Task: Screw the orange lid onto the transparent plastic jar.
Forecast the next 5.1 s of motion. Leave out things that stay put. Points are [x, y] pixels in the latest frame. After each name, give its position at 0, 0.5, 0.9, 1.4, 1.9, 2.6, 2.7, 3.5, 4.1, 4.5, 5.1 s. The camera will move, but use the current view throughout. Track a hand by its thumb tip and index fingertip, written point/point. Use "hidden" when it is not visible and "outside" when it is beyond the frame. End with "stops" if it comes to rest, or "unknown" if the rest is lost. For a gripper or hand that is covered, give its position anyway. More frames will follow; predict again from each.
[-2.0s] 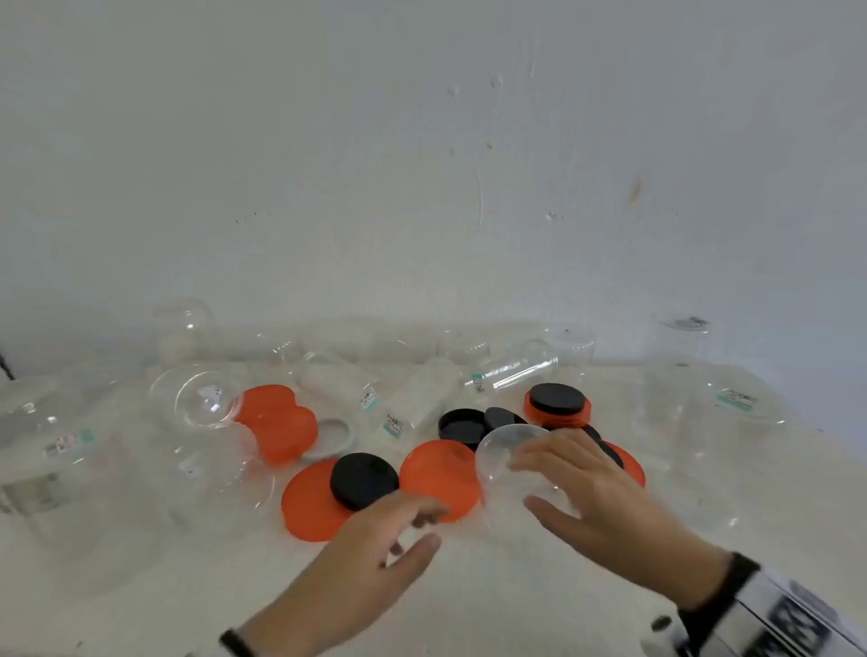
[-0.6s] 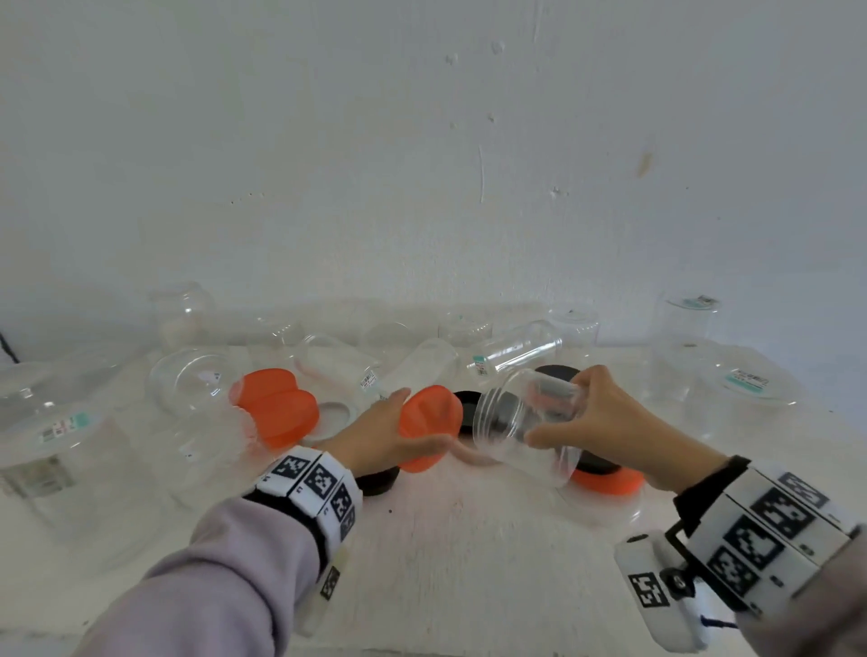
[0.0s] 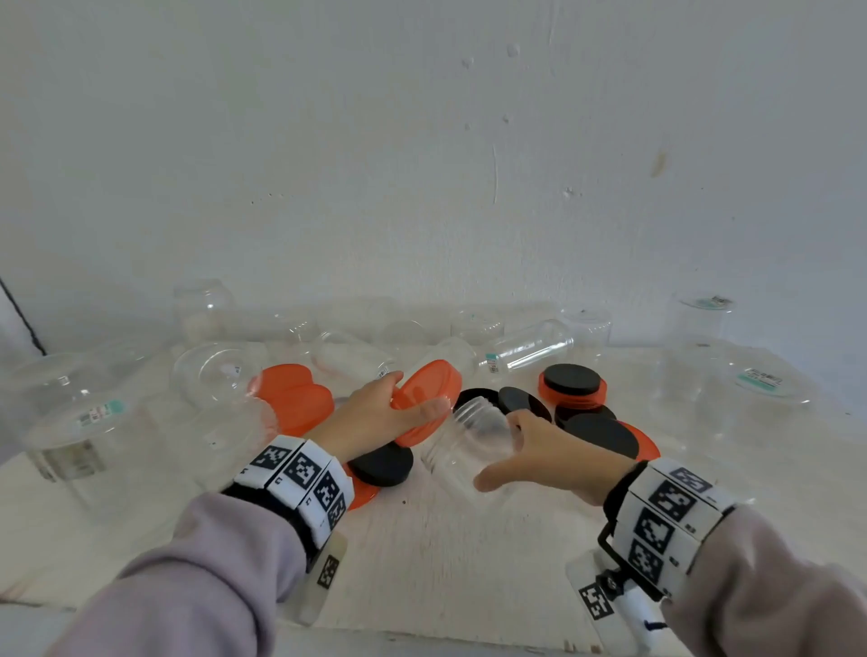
orange lid: [427, 400] [452, 410] [476, 430] [479, 436] [466, 437] [460, 443] [461, 443] [462, 446] [466, 444] stops
short wide transparent jar: [470, 450] [469, 470] [470, 486] [473, 492] [464, 491] [458, 494] [458, 493] [461, 496] stops
left hand: [446, 398]/[406, 367] [474, 425]/[444, 389] [495, 463]/[455, 381] [503, 475]/[459, 377] [460, 499]/[442, 411] [458, 503]/[442, 423] [458, 502]/[444, 422] [460, 503]/[442, 423] [467, 500]/[448, 428] stops
right hand: [472, 485]/[497, 430] [473, 510]/[485, 424] [478, 508]/[481, 427] [476, 506]/[480, 427] [475, 485]/[468, 389] [458, 482]/[428, 404] [454, 483]/[428, 403] [441, 483]/[421, 407] [418, 467]/[443, 415] [446, 479]/[431, 405] [428, 471]/[441, 405]

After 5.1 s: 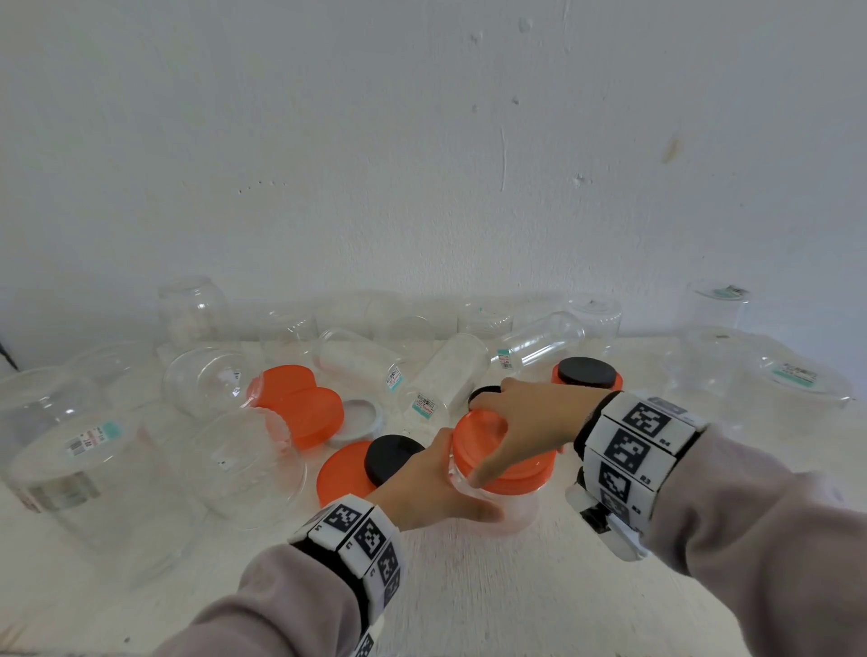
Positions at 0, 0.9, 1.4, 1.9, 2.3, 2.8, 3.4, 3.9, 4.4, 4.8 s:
right hand: [464, 485]/[464, 409] [466, 482]/[445, 415] [458, 478]/[450, 414] [459, 479]/[454, 410] [479, 496]/[445, 417] [475, 493]/[449, 413] [463, 488]/[458, 411] [456, 484]/[463, 413] [454, 480]/[470, 410] [458, 482]/[455, 410]

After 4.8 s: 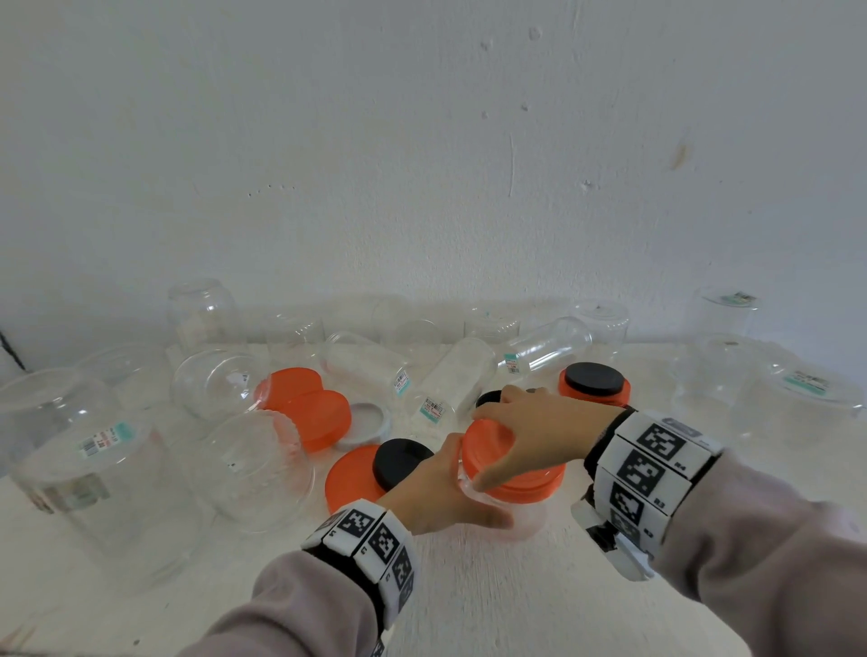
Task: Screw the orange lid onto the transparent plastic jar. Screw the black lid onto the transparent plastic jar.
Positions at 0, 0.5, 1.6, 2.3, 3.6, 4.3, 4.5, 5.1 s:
orange lid: [512, 461] [512, 460] [508, 458] [510, 458] [507, 454] [453, 402] [422, 372] [399, 293]
short wide transparent jar: [508, 512] [508, 512] [507, 512] [508, 512] [505, 509] [451, 458] [427, 427] [402, 338]
tall transparent jar with label: [455, 381] [455, 381] [455, 381] [455, 381] [455, 381] [459, 357] [455, 354] [466, 373]
left hand: [513, 518]/[477, 435] [512, 517]/[479, 436] [513, 517]/[485, 440] [514, 519]/[487, 441] [523, 516]/[489, 421] [464, 473]/[427, 384] [441, 439]/[391, 363] [427, 340]/[362, 298]
right hand: [469, 487]/[464, 414] [481, 495]/[468, 413] [466, 473]/[486, 409] [468, 483]/[488, 407] [469, 475]/[487, 402] [467, 391]/[453, 358] [464, 411]/[430, 367] [479, 404]/[449, 343]

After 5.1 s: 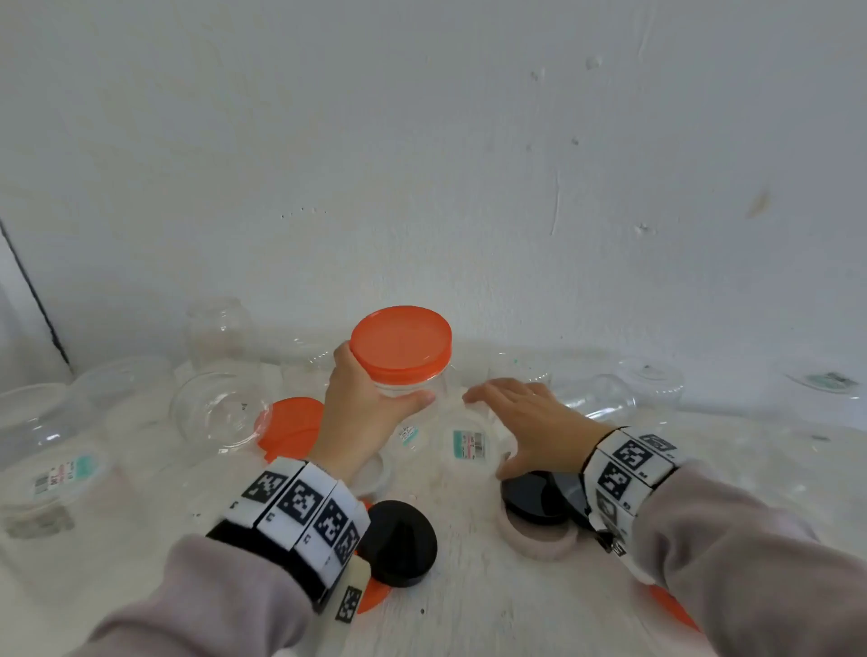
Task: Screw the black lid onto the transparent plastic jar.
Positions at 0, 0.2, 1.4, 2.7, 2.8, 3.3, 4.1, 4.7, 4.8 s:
orange lid: [401, 341] [428, 335] [485, 390] [476, 391] stops
short wide transparent jar: [402, 390] [424, 384] [479, 429] [465, 425] stops
tall transparent jar with label: [477, 433] [509, 400] [612, 382] [621, 410] [598, 425] [515, 483] [516, 506] [517, 518] [517, 518]
black lid: [574, 496] [574, 496] [574, 496] [525, 439] [508, 433] [435, 407] [503, 419] [531, 450] [527, 452]
left hand: [433, 394]/[368, 338] [462, 382]/[394, 339] [484, 432]/[454, 372] [539, 451]/[496, 441] [516, 427]/[471, 432] [437, 378]/[432, 405] [520, 422]/[493, 378] [535, 473]/[512, 400] [533, 478]/[508, 403]
right hand: [488, 473]/[461, 396] [515, 447]/[505, 357] [611, 410]/[658, 320] [635, 431]/[646, 440] [620, 442]/[626, 455] [497, 540]/[532, 518] [489, 532]/[527, 435] [496, 537]/[533, 438] [494, 538]/[531, 433]

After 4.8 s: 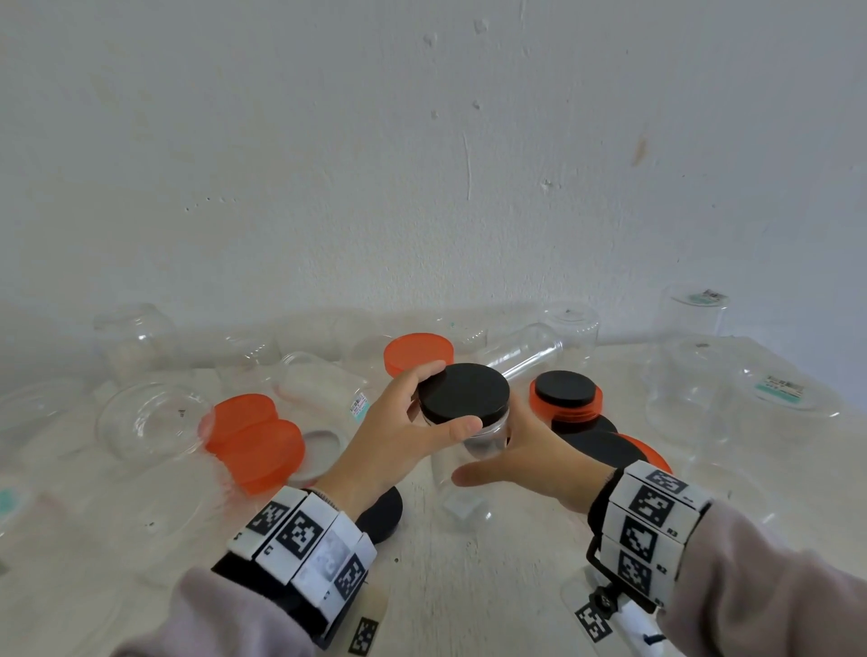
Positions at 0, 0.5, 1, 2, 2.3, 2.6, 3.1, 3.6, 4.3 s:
left hand: [475, 418]/[446, 358] [476, 450]/[444, 375] [480, 462]/[451, 387] [486, 460]/[454, 384] [483, 461]/[453, 389] [484, 460]/[450, 385] [484, 468]/[455, 392] stops
right hand: [450, 479]/[471, 382] [486, 453]/[485, 342] [473, 440]/[406, 380] [432, 435]/[453, 378] [465, 441]/[416, 387] [442, 432]/[435, 384] [464, 444]/[423, 395] [440, 445]/[438, 394] [422, 425]/[452, 381]

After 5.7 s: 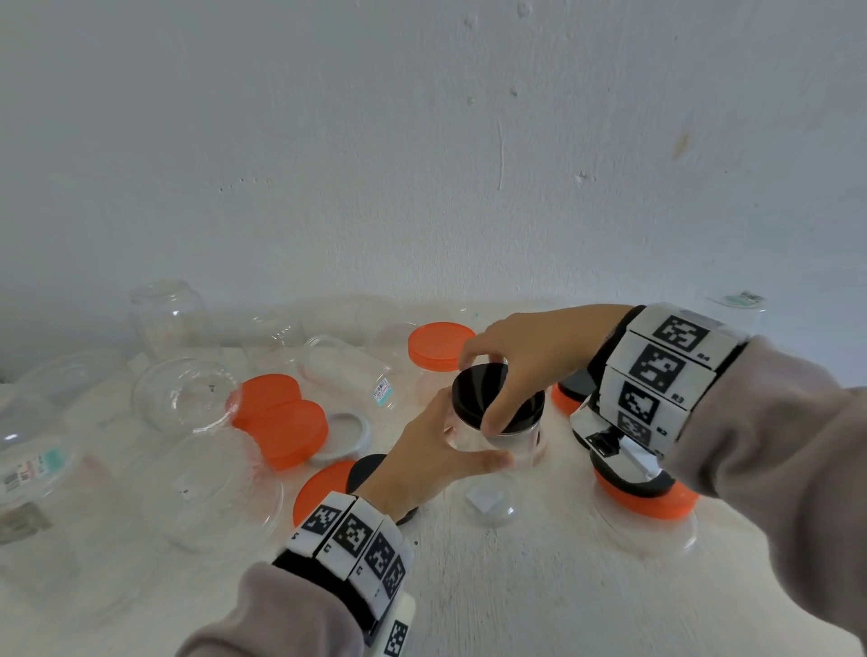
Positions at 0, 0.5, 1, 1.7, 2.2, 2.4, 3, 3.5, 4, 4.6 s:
tall transparent jar with label: [494, 461] [494, 461] [493, 460] [494, 462] [493, 461] [491, 461] [491, 458] [561, 444] outside [816, 347]
black lid: [497, 397] [497, 397] [497, 398] [497, 400] [493, 399] [490, 395] [495, 394] [593, 388] outside [841, 316]
left hand: [511, 454]/[481, 380] [510, 456]/[482, 382] [510, 455]/[480, 381] [511, 456]/[481, 385] [515, 459]/[488, 384] [513, 457]/[488, 390] [512, 460]/[491, 408] [502, 483]/[492, 433] [537, 434]/[513, 392] [541, 425]/[493, 400]
right hand: [477, 433]/[459, 377] [489, 438]/[455, 375] [495, 434]/[441, 378] [473, 428]/[440, 370] [461, 419]/[462, 382] [457, 408]/[460, 369] [461, 407]/[474, 355] [549, 400]/[565, 334] outside [809, 329]/[842, 297]

